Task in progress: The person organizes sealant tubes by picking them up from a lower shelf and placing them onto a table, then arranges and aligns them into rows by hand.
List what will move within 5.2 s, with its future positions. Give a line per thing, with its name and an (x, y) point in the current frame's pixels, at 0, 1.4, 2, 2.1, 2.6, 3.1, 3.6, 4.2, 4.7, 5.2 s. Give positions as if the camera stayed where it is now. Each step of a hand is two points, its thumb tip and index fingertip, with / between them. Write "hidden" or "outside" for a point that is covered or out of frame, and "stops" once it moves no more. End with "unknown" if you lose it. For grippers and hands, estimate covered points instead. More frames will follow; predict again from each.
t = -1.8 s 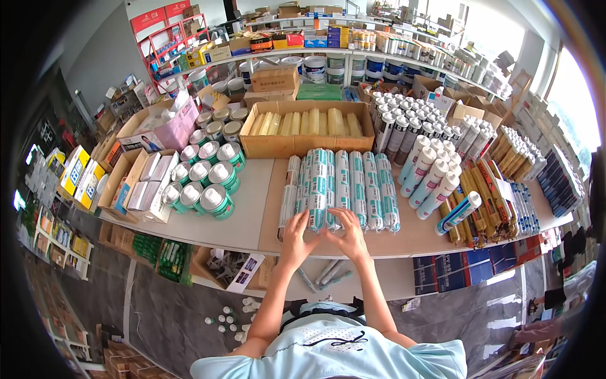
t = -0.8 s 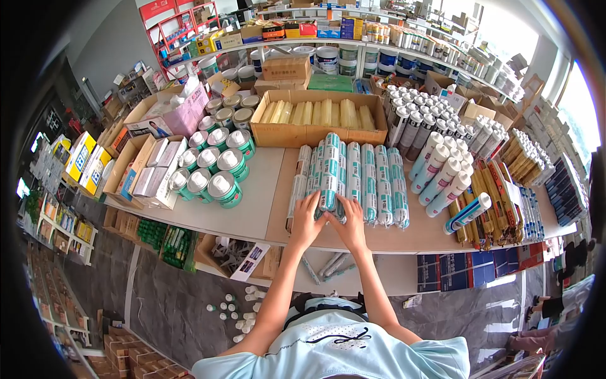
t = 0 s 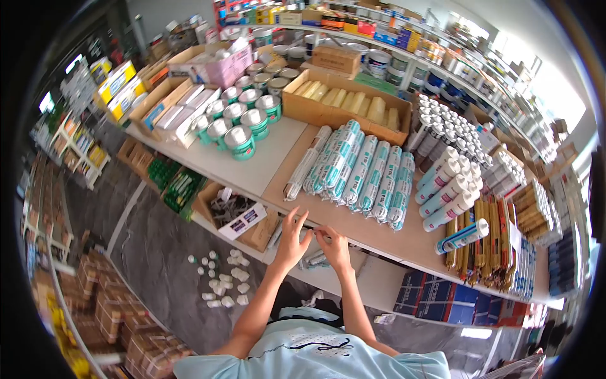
white and teal sealant tube: (297, 253) (297, 253) (297, 253) (297, 253) (297, 253) (297, 253) (294, 252) (279, 280) (268, 286) (274, 291)
left hand: (310, 231)/(306, 210) (271, 298)/(267, 285) (278, 296)/(271, 285) (278, 295)/(272, 285) (292, 284)/(290, 279) (302, 270)/(296, 268) (299, 266)/(295, 267) (281, 290)/(281, 292) (267, 307)/(263, 306) (265, 327)/(268, 320)
right hand: (319, 235)/(319, 229) (285, 297)/(284, 295) (297, 300)/(296, 294) (301, 298)/(299, 293) (302, 285)/(302, 283) (302, 269)/(302, 267) (304, 270)/(304, 269) (299, 273)/(301, 278) (279, 275)/(278, 278) (276, 278)/(279, 278)

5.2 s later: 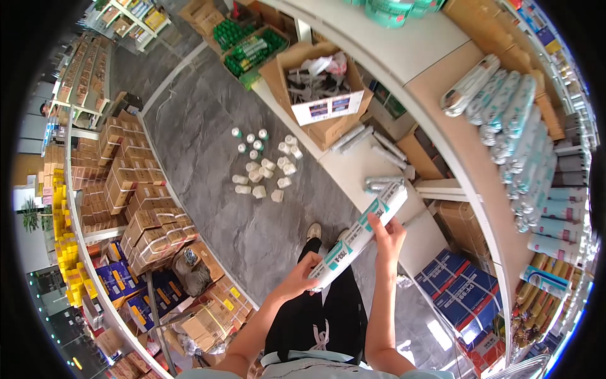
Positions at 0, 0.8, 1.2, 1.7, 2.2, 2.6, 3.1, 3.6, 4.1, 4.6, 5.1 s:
white and teal sealant tube: (360, 235) (418, 289) (477, 298) (500, 271) (518, 187) (523, 159) (532, 137) (531, 137) (526, 136) (528, 137) (520, 134)
left hand: (321, 281)/(323, 266) (349, 331)/(349, 305) (388, 342)/(400, 306) (436, 335)/(449, 289) (483, 235)/(483, 221) (501, 195)/(499, 186) (504, 180)/(498, 157) (503, 190)/(502, 162) (493, 187)/(493, 159) (495, 189)/(495, 165) (487, 188)/(490, 167)
right hand: (371, 216)/(372, 215) (469, 263)/(447, 246) (526, 281)/(515, 267) (541, 242)/(520, 227) (540, 181)/(525, 165) (541, 176)/(533, 161) (533, 170)/(530, 161) (529, 162)/(499, 165) (528, 158)/(512, 149) (527, 170)/(508, 149) (513, 168)/(489, 146)

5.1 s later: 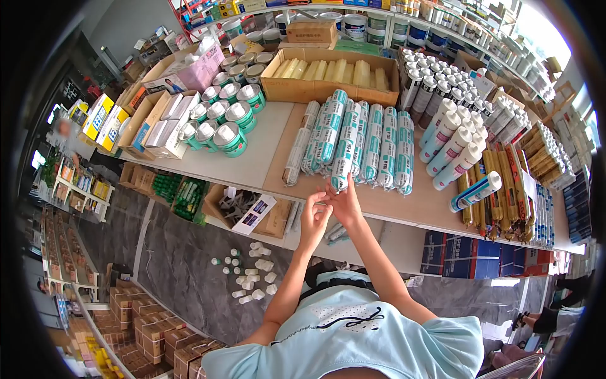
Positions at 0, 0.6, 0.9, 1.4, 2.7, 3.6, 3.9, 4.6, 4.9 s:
white and teal sealant tube: (346, 146) (346, 144) (345, 149) (344, 148) (349, 130) stops
left hand: (330, 207)/(325, 195) (339, 192)/(339, 198) (340, 193)/(341, 201) (340, 191)/(341, 201) (342, 172)/(346, 176) (327, 223)/(328, 218) (323, 247)/(326, 243) (309, 255)/(299, 236) (310, 268)/(303, 250)
right hand: (350, 174)/(328, 177) (353, 180)/(343, 182) (366, 127)/(364, 118) (347, 130)/(353, 109) (357, 164)/(357, 147) (341, 233)/(338, 216) (341, 245)/(338, 229) (332, 271)/(346, 249) (327, 285)/(341, 263)

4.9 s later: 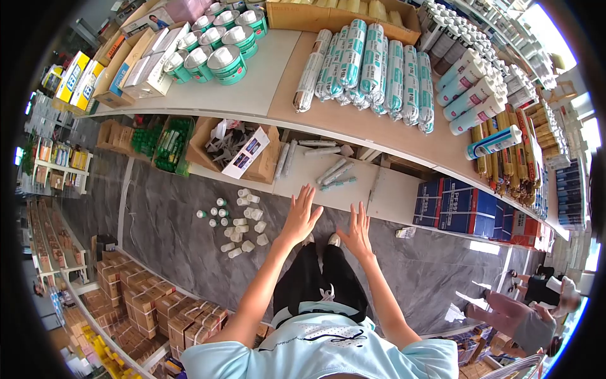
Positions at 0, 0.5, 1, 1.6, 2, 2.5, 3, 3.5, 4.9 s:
white and teal sealant tube: (337, 174) (337, 174) (337, 174) (337, 174) (339, 173) (337, 175) (333, 178) (328, 196) (362, 226)
left hand: (322, 210)/(312, 189) (314, 203)/(306, 190) (320, 201)/(318, 194) (326, 184)/(324, 178) (327, 183)/(324, 179) (329, 186)/(326, 181) (326, 184)/(326, 176) (311, 203)/(315, 196) (282, 218)/(290, 198)
right hand: (338, 230)/(354, 205) (339, 225)/(347, 206) (334, 210)/(339, 197) (337, 185)/(341, 180) (336, 179)/(337, 178) (333, 176)/(334, 179) (339, 176)/(335, 181) (353, 186)/(347, 184) (432, 223)/(420, 224)

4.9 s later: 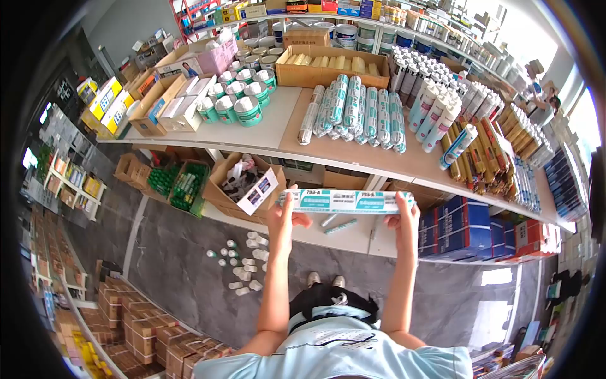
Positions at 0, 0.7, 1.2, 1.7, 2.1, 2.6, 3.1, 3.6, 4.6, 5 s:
white and teal sealant tube: (347, 201) (351, 176) (386, 154) (401, 155) (387, 131) (368, 121) (367, 116) (368, 107) stops
left hand: (290, 194)/(295, 188) (318, 182)/(300, 163) (354, 161)/(346, 145) (405, 175)/(393, 152) (383, 162)/(380, 164) (365, 137)/(376, 140) (365, 151)/(366, 154) (367, 136)/(369, 144) (361, 152)/(364, 154) (357, 178)/(359, 180)
right hand: (399, 194)/(393, 201) (407, 168)/(396, 177) (422, 139)/(415, 139) (414, 120)/(402, 125) (411, 94)/(398, 98) (392, 124)/(398, 122) (375, 131)/(373, 131) (375, 134)/(374, 131) (368, 142)/(369, 135) (360, 174)/(360, 170)

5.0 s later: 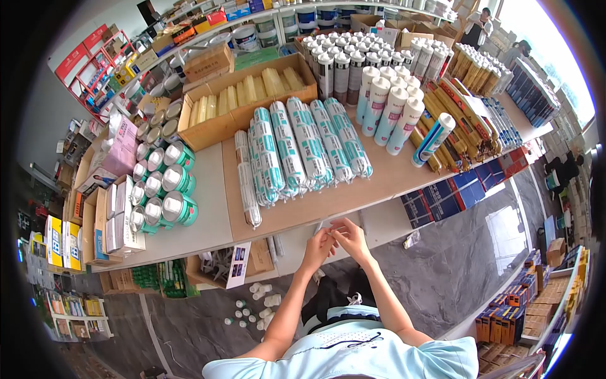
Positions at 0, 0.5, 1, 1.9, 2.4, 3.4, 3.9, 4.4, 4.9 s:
teal and white sealant tube: (332, 238) (332, 238) (332, 238) (332, 238) (332, 238) (332, 238) (343, 246) (357, 269) (374, 254)
left hand: (334, 235)/(336, 233) (356, 262)/(354, 257) (354, 287)/(350, 277) (346, 275)/(346, 271) (346, 263)/(345, 260) (323, 254)/(318, 251) (342, 257)/(338, 258) (351, 281)/(348, 278) (368, 274)/(361, 266)
right hand: (335, 232)/(333, 224) (355, 258)/(351, 254) (371, 275)/(372, 259) (361, 263)/(365, 254) (353, 262)/(354, 256) (346, 263)/(347, 259) (350, 253)/(348, 257) (360, 261)/(357, 266) (380, 238)/(377, 241)

